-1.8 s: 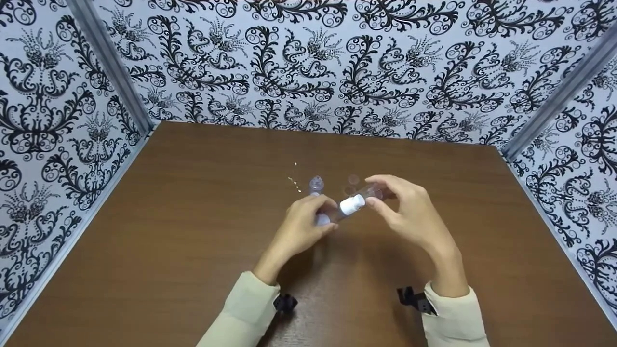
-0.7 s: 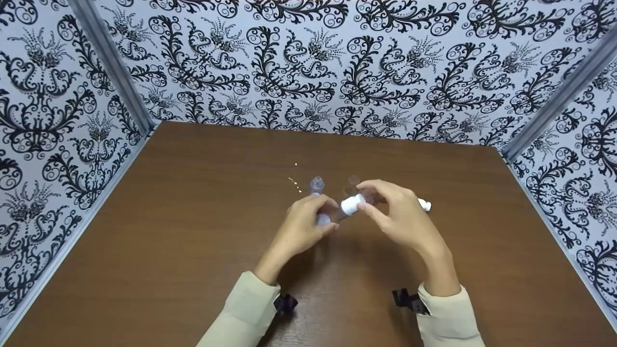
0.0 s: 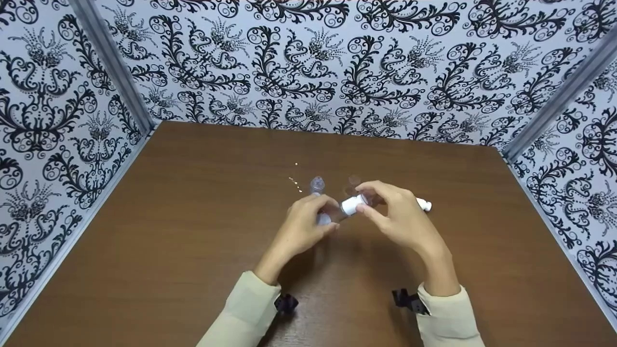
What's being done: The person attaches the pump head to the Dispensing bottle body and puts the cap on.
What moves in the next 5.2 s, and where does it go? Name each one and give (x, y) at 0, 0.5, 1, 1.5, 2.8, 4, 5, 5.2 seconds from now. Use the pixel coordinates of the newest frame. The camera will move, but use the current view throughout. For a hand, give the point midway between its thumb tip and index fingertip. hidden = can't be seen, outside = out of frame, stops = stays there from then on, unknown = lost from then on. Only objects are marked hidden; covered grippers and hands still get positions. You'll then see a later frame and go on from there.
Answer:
clear dispensing bottle with white pump: (341, 211) (341, 211) (341, 211) (341, 211) (342, 208) (304, 179) (274, 176) (273, 177)
clear plastic cap: (363, 200) (362, 201) (361, 203) (360, 203) (359, 199) (311, 162) (274, 159) (273, 160)
left hand: (340, 220) (340, 220) (341, 221) (341, 221) (341, 217) (309, 186) (281, 183) (280, 184)
right hand: (358, 202) (359, 205) (360, 206) (359, 206) (359, 200) (374, 192) stops

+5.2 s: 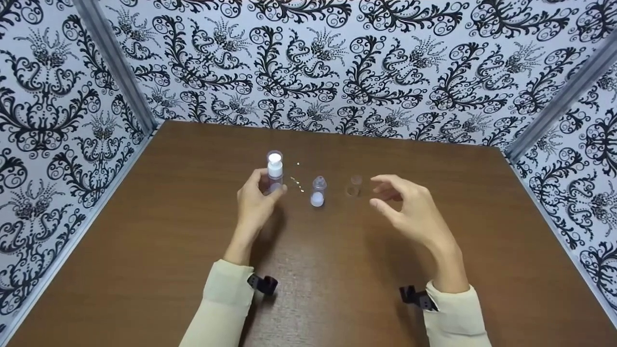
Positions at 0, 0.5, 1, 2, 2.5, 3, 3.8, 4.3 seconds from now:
clear dispensing bottle with white pump: (275, 176) (272, 184) (273, 187) (272, 189) stops
clear plastic cap: (275, 160) (270, 168) (272, 171) (271, 175) stops
left hand: (282, 184) (278, 188) (278, 191) (277, 195) (277, 198) (277, 195) (273, 173) (281, 169)

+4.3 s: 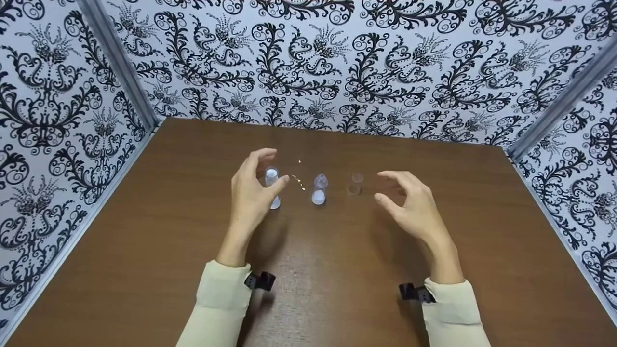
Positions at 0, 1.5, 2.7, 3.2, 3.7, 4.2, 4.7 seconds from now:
clear dispensing bottle body: (320, 189) (320, 189) (320, 188) (321, 189) (324, 191) (329, 196) (333, 200)
left hand: (283, 167) (320, 185) (325, 193) (326, 195) (329, 197) (334, 201) (337, 205)
right hand: (378, 189) (402, 188) (405, 192) (408, 191) (414, 189) (416, 188) (419, 188)

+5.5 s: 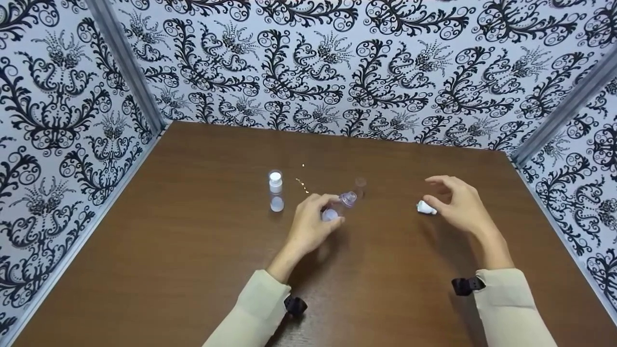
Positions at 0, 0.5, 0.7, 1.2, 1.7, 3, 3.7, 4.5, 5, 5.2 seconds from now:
white pump head: (427, 207) (427, 207) (427, 207) (428, 207) (427, 207) (414, 191) (387, 189) (378, 191) (372, 191) (372, 192)
right hand: (428, 192) (427, 199) (426, 201) (425, 207) (424, 210) (410, 193) (384, 195) (373, 196) (368, 196) (367, 196)

